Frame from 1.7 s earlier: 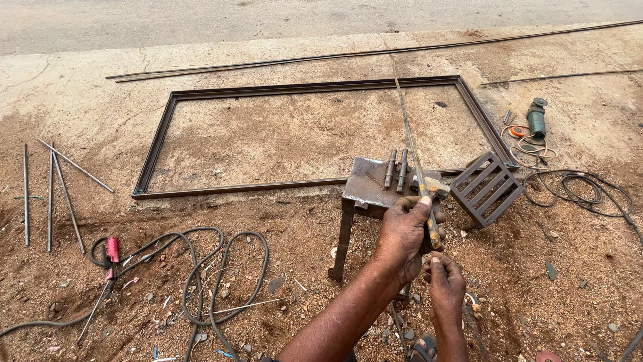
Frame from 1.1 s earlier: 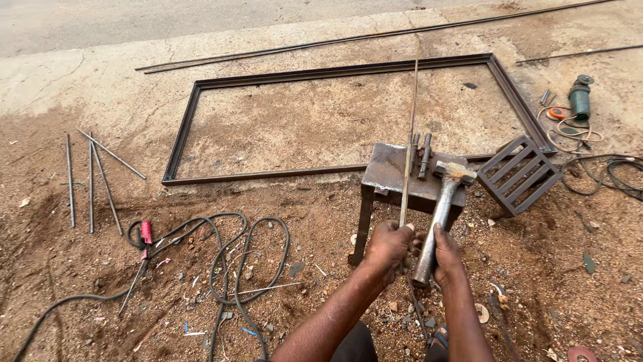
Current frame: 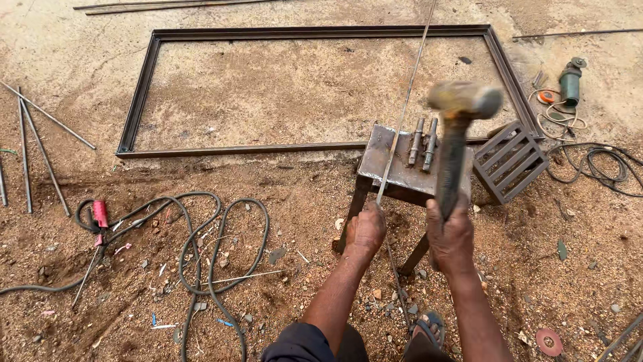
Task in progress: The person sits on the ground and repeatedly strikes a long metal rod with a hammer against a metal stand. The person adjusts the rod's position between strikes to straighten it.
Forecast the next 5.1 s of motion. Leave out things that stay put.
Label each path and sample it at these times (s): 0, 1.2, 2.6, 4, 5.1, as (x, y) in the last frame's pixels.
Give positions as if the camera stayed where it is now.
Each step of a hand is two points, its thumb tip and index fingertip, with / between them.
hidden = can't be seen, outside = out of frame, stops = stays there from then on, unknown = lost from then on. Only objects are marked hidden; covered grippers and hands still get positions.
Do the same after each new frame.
long thin metal rod: (402, 116) (448, 161) (429, 202) (393, 202) (413, 120)
metal-handled hammer: (453, 141) (460, 201) (453, 216) (453, 216) (469, 191)
left hand: (374, 210)/(374, 213) (443, 248)/(460, 253) (437, 314)/(474, 323) (382, 321)/(394, 308) (372, 219)/(370, 213)
right hand: (428, 204)/(441, 193) (457, 227)/(445, 230) (445, 217)/(424, 216) (398, 244)/(384, 230) (450, 230)/(465, 211)

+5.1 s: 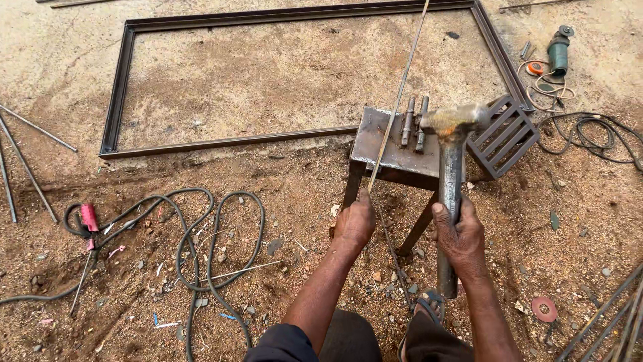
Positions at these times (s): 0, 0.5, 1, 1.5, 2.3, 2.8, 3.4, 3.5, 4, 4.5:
long thin metal rod: (397, 106) (396, 86) (392, 114) (433, 162) (503, 237) (510, 238) (412, 298) (396, 303) (377, 219) (318, 272)
metal-handled hammer: (451, 171) (408, 142) (446, 168) (445, 186) (435, 199) stops
left hand: (362, 204)/(360, 199) (365, 189)/(365, 217) (371, 227)/(377, 220) (427, 257)/(438, 249) (510, 357)/(528, 357) (548, 352)/outside outside outside (367, 246)/(371, 232) (325, 320)/(326, 303)
right hand: (435, 208)/(449, 191) (407, 174)/(421, 161) (440, 181)/(431, 189) (449, 212)/(440, 210) (496, 257)/(464, 262) (517, 271)/(492, 274) (421, 355)/(393, 327) (411, 350)/(383, 323) (379, 358)/(366, 335) outside

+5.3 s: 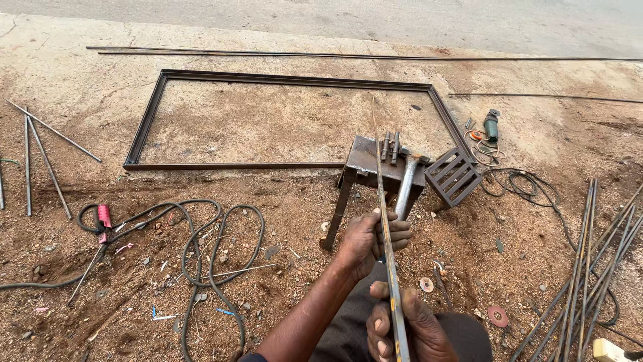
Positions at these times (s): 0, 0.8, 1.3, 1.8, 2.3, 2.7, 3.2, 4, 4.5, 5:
long thin metal rod: (382, 201) (370, 204) (374, 148) (379, 141) (385, 123) (386, 109) (383, 111) (380, 135) (383, 164) (399, 148)
metal-handled hammer: (407, 181) (407, 181) (407, 181) (419, 180) (393, 158) (388, 154) (385, 167) (409, 191) (413, 199) (413, 199)
left hand: (374, 212)/(391, 217) (373, 224)/(375, 233) (345, 234)/(345, 238) (337, 235)/(335, 225) (340, 219)/(335, 219) (349, 198)/(349, 201) (347, 198)/(347, 193) (339, 221)/(344, 225) (370, 214)/(370, 219) (365, 197)/(364, 206)
right hand: (414, 293)/(376, 290) (364, 278)/(343, 275) (416, 228)/(423, 227) (410, 206)/(413, 209) (394, 193)/(403, 192) (393, 189)/(404, 186) (390, 204)/(397, 201) (397, 223)/(396, 227) (420, 240)/(416, 235) (524, 191)/(515, 185)

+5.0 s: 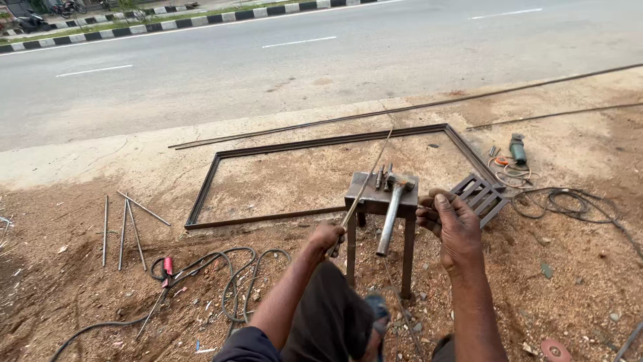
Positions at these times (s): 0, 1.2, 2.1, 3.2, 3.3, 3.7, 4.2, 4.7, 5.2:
long thin metal rod: (365, 184) (361, 225) (364, 236) (350, 234) (351, 231) (355, 214) (352, 202) stops
left hand: (343, 230)/(345, 237) (362, 251)/(375, 255) (359, 283)/(367, 294) (342, 313)/(348, 312) (344, 309)/(349, 308) (351, 279)/(357, 283) (360, 260)/(365, 266) (370, 248)/(374, 255) (359, 227)/(366, 229)
right hand: (438, 202)/(432, 198) (386, 257)/(378, 254) (374, 247)/(365, 248) (351, 259)/(348, 261) (352, 258)/(350, 261) (355, 255)/(354, 256) (358, 244)/(355, 250) (366, 235)/(363, 241) (368, 217)/(362, 222)

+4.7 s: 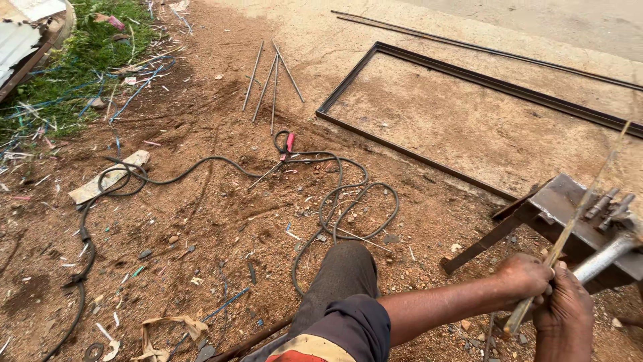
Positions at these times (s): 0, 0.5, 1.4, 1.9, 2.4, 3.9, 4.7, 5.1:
long thin metal rod: (578, 213) (605, 225) (629, 227) (627, 241) (560, 249) (606, 184) (594, 182) (581, 188)
metal-handled hammer: (601, 259) (601, 259) (601, 259) (601, 259) (601, 259) (609, 256) outside (627, 206)
left hand: (553, 275)/(547, 283) (585, 258)/(595, 268) (609, 260)/(618, 271) (599, 288)/(598, 306) (543, 276)/(525, 288) (448, 231)/(443, 239) (428, 236)/(423, 247) (408, 245)/(404, 259)
right hand: (560, 259)/(548, 261) (608, 254)/(589, 253) (635, 253)/(602, 246) (620, 281)/(596, 266) (535, 310)/(524, 306) (573, 266)/(565, 270) (613, 244)/(634, 248) (601, 241)/(619, 248)

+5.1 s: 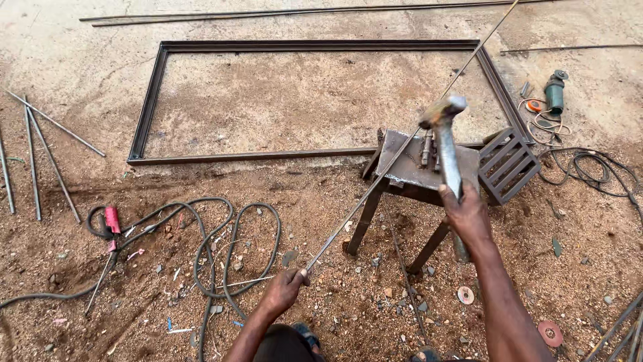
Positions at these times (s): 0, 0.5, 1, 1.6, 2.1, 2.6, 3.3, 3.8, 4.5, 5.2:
long thin metal rod: (410, 139) (414, 136) (429, 125) (422, 133) (406, 146) (400, 153) (403, 148) (403, 150) (409, 147) (414, 133)
metal-handled hammer: (447, 156) (440, 171) (520, 148) (467, 183) (526, 187) (552, 206) (551, 210) (485, 172) (443, 171) (453, 192)
left hand: (302, 273)/(306, 285) (307, 265)/(307, 272) (346, 231)/(344, 238) (322, 250)/(321, 246) (324, 252)/(318, 250) (319, 244)/(314, 241) (327, 245)/(324, 247) (346, 230)/(344, 242) (352, 213)/(349, 226) (319, 249)/(315, 248)
right hand: (443, 191)/(456, 185) (432, 204)/(440, 200) (479, 198)/(504, 182) (446, 228)/(450, 220) (483, 231)/(492, 226) (495, 235)/(511, 231) (495, 237)/(510, 233) (448, 210)/(464, 199) (436, 202)/(446, 194) (439, 219)/(441, 216)

